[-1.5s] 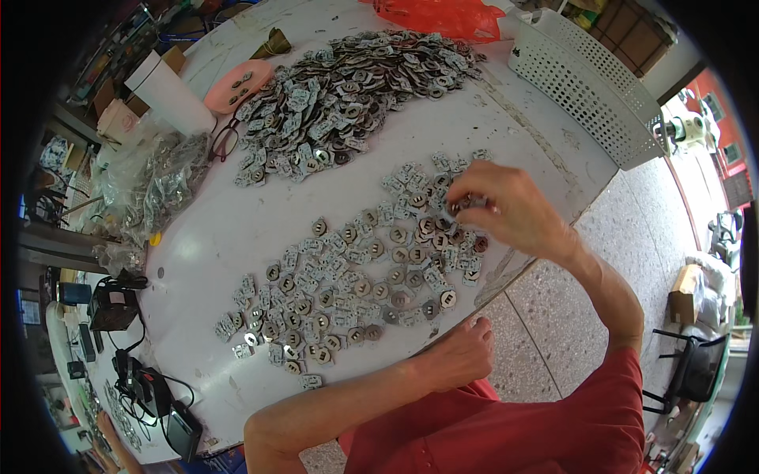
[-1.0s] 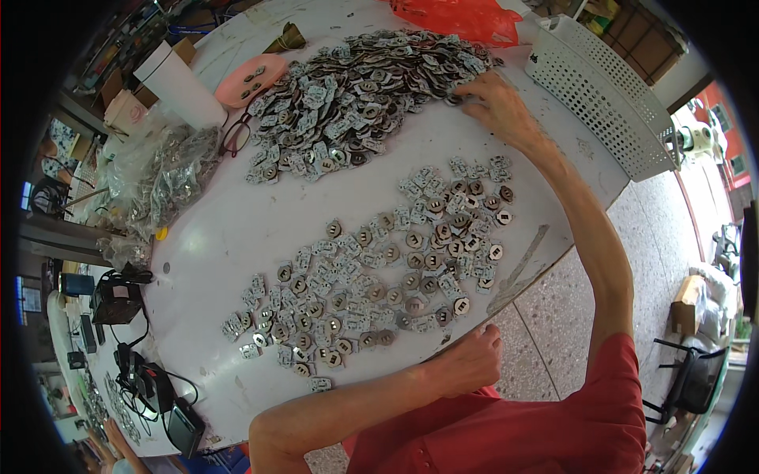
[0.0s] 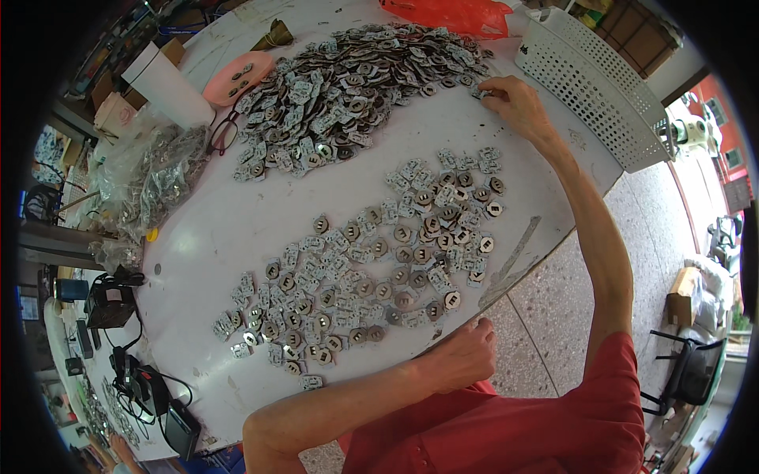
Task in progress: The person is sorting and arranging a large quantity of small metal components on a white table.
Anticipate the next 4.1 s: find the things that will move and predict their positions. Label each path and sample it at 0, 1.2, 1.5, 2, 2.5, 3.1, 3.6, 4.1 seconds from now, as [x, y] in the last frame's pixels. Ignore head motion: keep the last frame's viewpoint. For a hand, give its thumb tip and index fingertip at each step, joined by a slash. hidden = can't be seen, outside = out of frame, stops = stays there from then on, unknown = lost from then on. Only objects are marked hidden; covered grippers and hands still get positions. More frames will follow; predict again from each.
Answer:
small round metal clasp: hidden hidden hidden hidden [481, 83] [492, 103] [494, 144] [486, 157]
right hand: [485, 101]/[482, 85] [473, 83]/[478, 76] [480, 92]/[481, 86] [471, 88]/[475, 78] [484, 83]/[478, 77] [510, 106]/[502, 102] [505, 137]/[499, 129] [474, 104]/[472, 91]

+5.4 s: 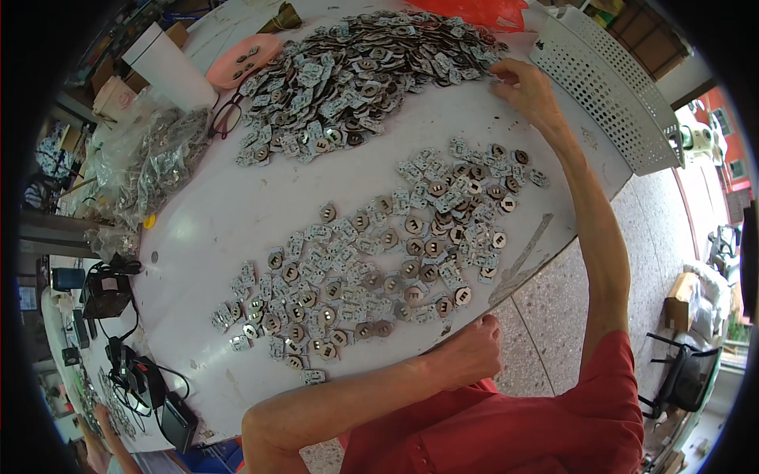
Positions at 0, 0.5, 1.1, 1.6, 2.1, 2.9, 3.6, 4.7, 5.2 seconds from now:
small gray metal plate: hidden [484, 73] [493, 87] [510, 139] hidden hidden hidden hidden hidden
small gray metal plate: hidden hidden hidden hidden [467, 83] [480, 100] [480, 100] [500, 155] hidden
right hand: [495, 85]/[494, 71] [478, 84]/[472, 66] [492, 80]/[488, 69] [518, 145]/[514, 135] [478, 91]/[480, 78] [509, 95]/[506, 86] [510, 132]/[501, 117] [510, 147]/[508, 140] [494, 75]/[494, 59]

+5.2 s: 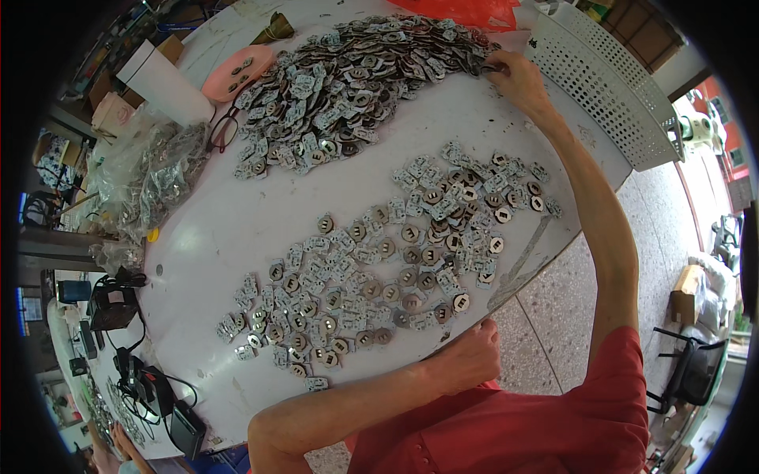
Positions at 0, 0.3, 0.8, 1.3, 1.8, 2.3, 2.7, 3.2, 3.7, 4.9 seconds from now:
small gray metal plate: [495, 68] [507, 86] [497, 107] [494, 119] [485, 145] stops
small round metal clasp: hidden hidden hidden hidden hidden [502, 76] [509, 129] stops
small round metal clasp: hidden hidden hidden hidden hidden [504, 87] [518, 149] stops
small round metal clasp: hidden hidden hidden hidden hidden hidden hidden hidden [495, 62] [514, 107]
right hand: [488, 76]/[486, 58] [510, 96]/[514, 86] [525, 105]/[518, 89] [509, 124]/[495, 109] [491, 77]/[486, 59] [511, 77]/[506, 73] [520, 132]/[516, 126] [494, 75]/[493, 63] [496, 70]/[495, 62] [528, 110]/[525, 117]

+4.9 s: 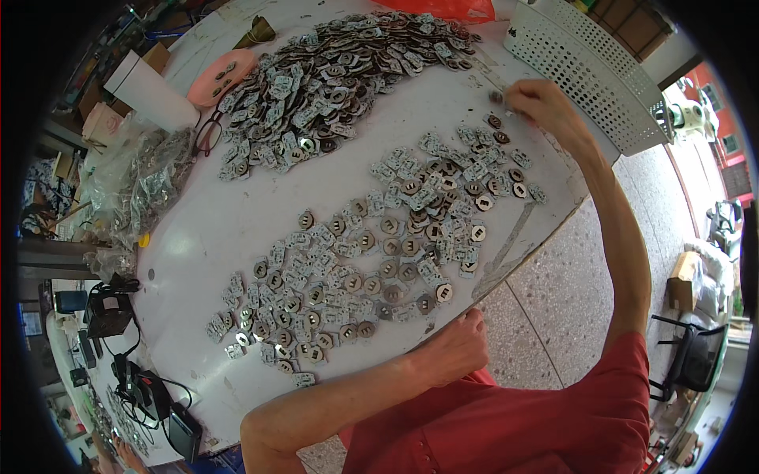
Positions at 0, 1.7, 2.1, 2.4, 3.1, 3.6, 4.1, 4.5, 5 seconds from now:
small gray metal plate: hidden hidden hidden [456, 58] [478, 83] hidden hidden hidden hidden
right hand: [510, 99]/[508, 106] [459, 69]/[458, 48] [463, 63]/[462, 53] [462, 66]/[455, 51] [488, 89]/[481, 75] [453, 68]/[447, 53] [491, 104]/[484, 94] [452, 68]/[456, 60] [451, 69]/[456, 67]

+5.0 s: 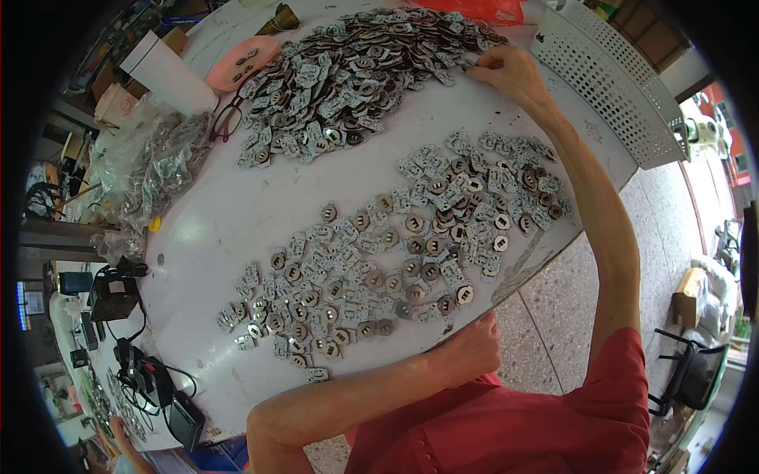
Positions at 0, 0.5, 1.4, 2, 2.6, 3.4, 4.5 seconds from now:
small gray metal plate: hidden hidden [451, 81] [479, 75] hidden hidden hidden
right hand: [476, 70]/[480, 69] [496, 88]/[495, 71] [456, 89]/[455, 77] [483, 82]/[480, 80] [460, 77]/[460, 65] [492, 77]/[489, 61] [469, 72]/[472, 65]

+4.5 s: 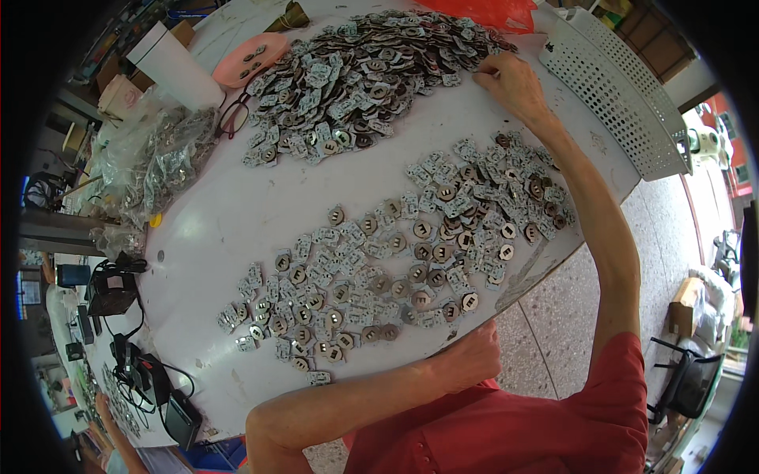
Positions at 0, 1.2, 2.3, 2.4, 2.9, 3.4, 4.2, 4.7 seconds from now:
small round metal clasp: hidden hidden hidden hidden [463, 92] [485, 95] [471, 109] hidden
right hand: [479, 78]/[482, 71] [451, 86]/[452, 76] [478, 181]/[478, 179] [467, 121]/[468, 120] [463, 97]/[474, 83] [477, 87]/[479, 79] [486, 108]/[479, 99] [513, 70]/[514, 56]

